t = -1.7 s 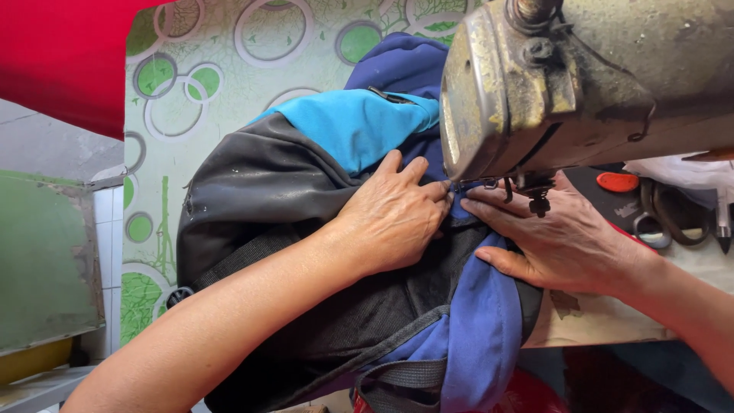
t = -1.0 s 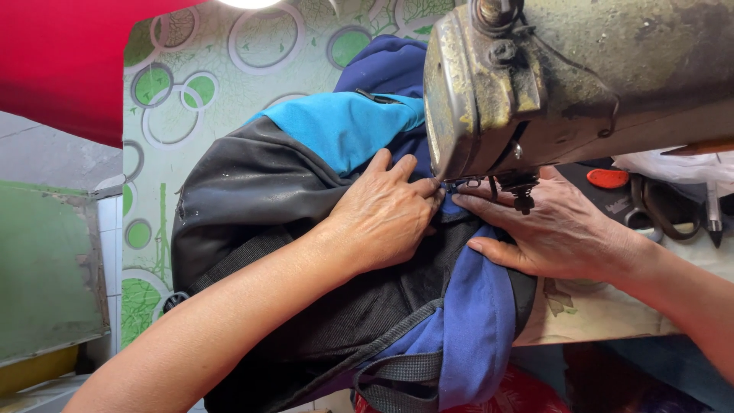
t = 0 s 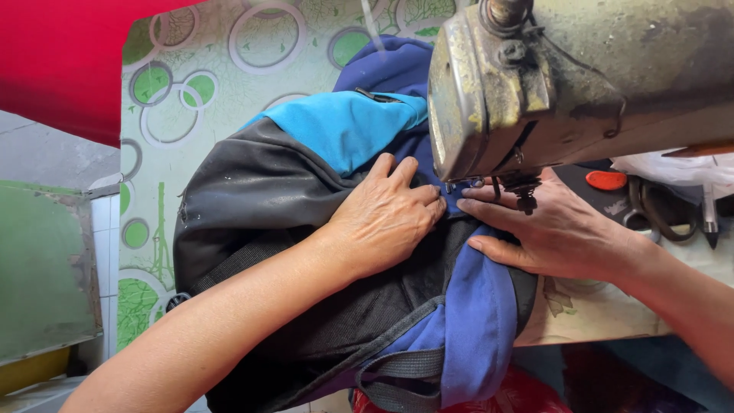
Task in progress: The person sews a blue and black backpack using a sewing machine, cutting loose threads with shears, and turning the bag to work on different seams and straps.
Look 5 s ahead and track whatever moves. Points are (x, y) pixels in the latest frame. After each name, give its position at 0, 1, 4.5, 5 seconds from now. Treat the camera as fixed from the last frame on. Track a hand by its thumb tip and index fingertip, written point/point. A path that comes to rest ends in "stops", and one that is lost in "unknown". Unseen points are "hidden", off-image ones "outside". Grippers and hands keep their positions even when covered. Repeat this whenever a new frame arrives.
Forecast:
blue and black backpack: (350, 229) (347, 219) (339, 224) (328, 242)
left hand: (424, 209)/(427, 213) (424, 206)/(421, 206) (411, 203)/(412, 204) (404, 234)/(401, 229)
right hand: (476, 242)/(461, 202) (472, 229)/(459, 187) unknown

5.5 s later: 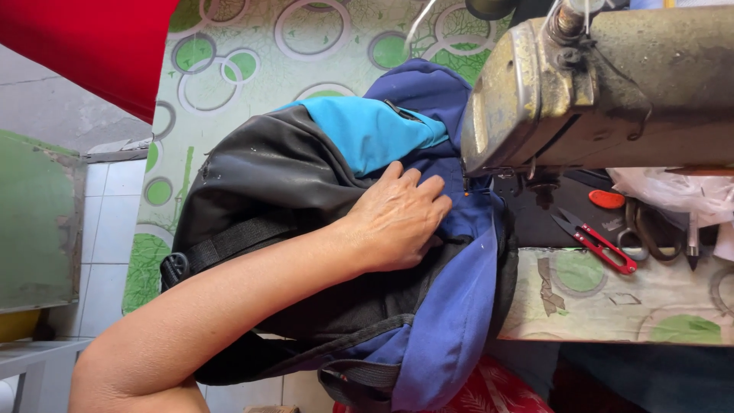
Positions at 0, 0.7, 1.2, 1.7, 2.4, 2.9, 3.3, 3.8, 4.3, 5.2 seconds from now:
blue and black backpack: (350, 229) (328, 207) (308, 193) (260, 227) (261, 213) (254, 208) (256, 213) (273, 204) (276, 201) (269, 209)
left hand: (433, 244)/(433, 212) (415, 193)/(435, 194) (402, 164)/(419, 172) (339, 223)/(365, 209) (313, 210)/(323, 212) (280, 213)/(293, 214) (296, 209)/(309, 208) (319, 179)/(337, 177) (326, 161)/(343, 156) (346, 182)/(350, 171)
right hand: (694, 312)/(652, 268) (482, 233)/(468, 216) (461, 225)/(456, 204) (380, 228)/(361, 211) (331, 152)/(311, 155) (316, 144)/(310, 153) (288, 280)/(303, 199) (298, 248)/(294, 183) (300, 248)/(297, 186) (404, 245)/(382, 225)

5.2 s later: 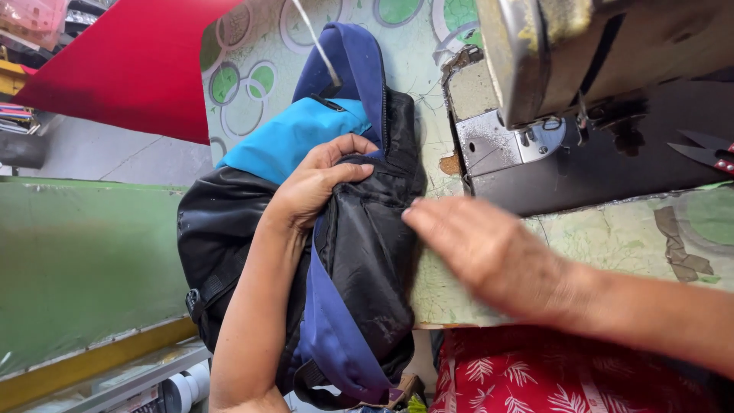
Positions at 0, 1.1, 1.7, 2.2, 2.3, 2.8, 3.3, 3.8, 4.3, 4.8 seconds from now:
blue and black backpack: (300, 218) (302, 216) (298, 215) (291, 215) (292, 215) (298, 223) (303, 223) (299, 225) (294, 230) (301, 249)
red-handled thread snips: (711, 154) (711, 154) (711, 154) (711, 154) (711, 154) (712, 141) (484, 213) (438, 197) (437, 153) (571, 157)
left hand: (371, 169)/(373, 156) (367, 170)/(375, 153) (367, 172)/(373, 154) (367, 162)/(371, 152) (365, 163)/(371, 152) (367, 171)/(374, 160) (370, 175)/(376, 162) (369, 177)/(380, 161) (369, 177)/(380, 161) (417, 214)/(418, 181)
right hand: (440, 230)/(407, 215) (467, 183)/(422, 178) (457, 199)/(445, 188) (465, 184)/(443, 171) (515, 185)/(484, 168) outside/(729, 139) (501, 221)/(487, 209) (448, 207)/(460, 208) (434, 161)/(454, 165) (565, 181)/(575, 164)

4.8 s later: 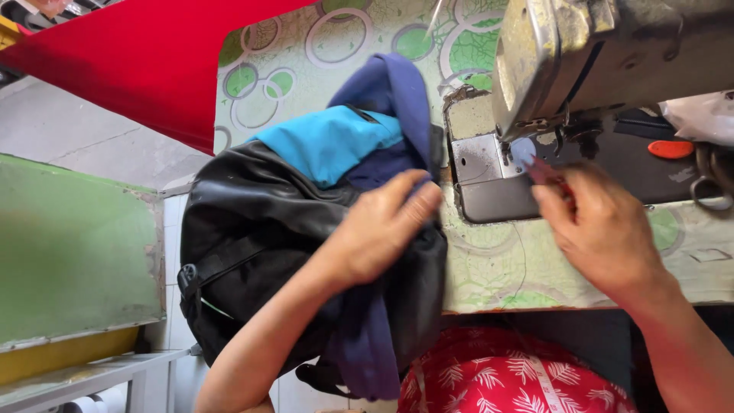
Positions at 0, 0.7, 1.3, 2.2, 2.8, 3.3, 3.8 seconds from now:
blue and black backpack: (321, 224) (349, 260) (326, 288) outside outside outside outside
red-handled thread snips: (547, 179) (591, 209) stops
left hand: (438, 196)/(428, 180) (419, 230)/(408, 220) (345, 259)/(348, 254) outside outside outside outside
right hand: (544, 194)/(551, 182) (488, 232)/(494, 231) (470, 235)/(452, 215) (338, 319)/(296, 263) (411, 290)/(408, 292) (530, 335)/(530, 345) outside

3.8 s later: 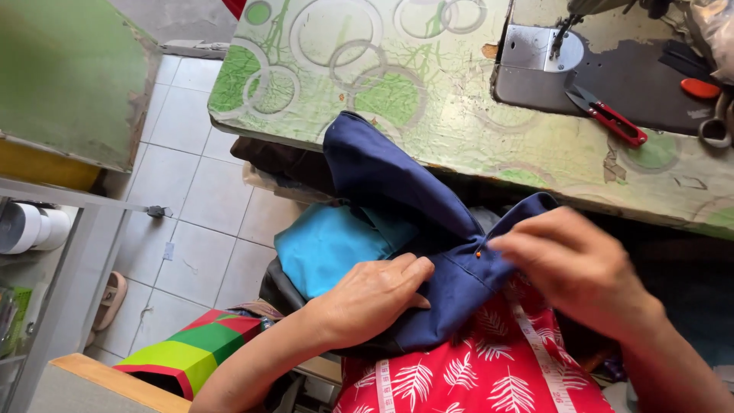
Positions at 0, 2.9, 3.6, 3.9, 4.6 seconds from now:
blue and black backpack: (401, 247) (409, 243) (399, 228) (399, 214) (398, 213)
left hand: (427, 306)/(417, 286) (401, 237)/(390, 213) (381, 238)/(369, 234) (350, 208)/(336, 214) (409, 225)/(410, 203)

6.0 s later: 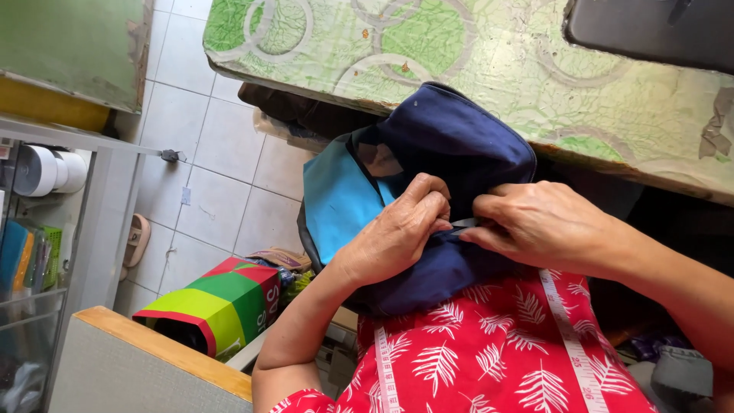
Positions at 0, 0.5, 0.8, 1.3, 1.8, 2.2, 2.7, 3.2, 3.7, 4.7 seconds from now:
blue and black backpack: (413, 201) (408, 201) (417, 201) (432, 199) (427, 200) (432, 203) (439, 200) (433, 205) (433, 202) (426, 212)
red-handled thread snips: (473, 224) (466, 227) (559, 200) (566, 254) (571, 261) (548, 278) (510, 276) (507, 279) (516, 275) (715, 82)
left hand: (448, 219)/(439, 222) (450, 217)/(441, 218) (490, 262)/(477, 250) (482, 268)/(486, 270) (497, 265)/(482, 253) (491, 259)/(488, 258) (502, 260)/(497, 263) (504, 267)/(497, 267) (499, 259)/(492, 261) (381, 295)/(402, 273)
right hand: (465, 239)/(498, 229) (463, 235)/(488, 230) (548, 212)/(567, 203) (553, 273)/(564, 252) (561, 281)/(570, 264) (541, 295)/(544, 276) (507, 288)/(521, 288) (503, 290)/(504, 284) (511, 286)/(529, 283) (692, 99)/(714, 49)

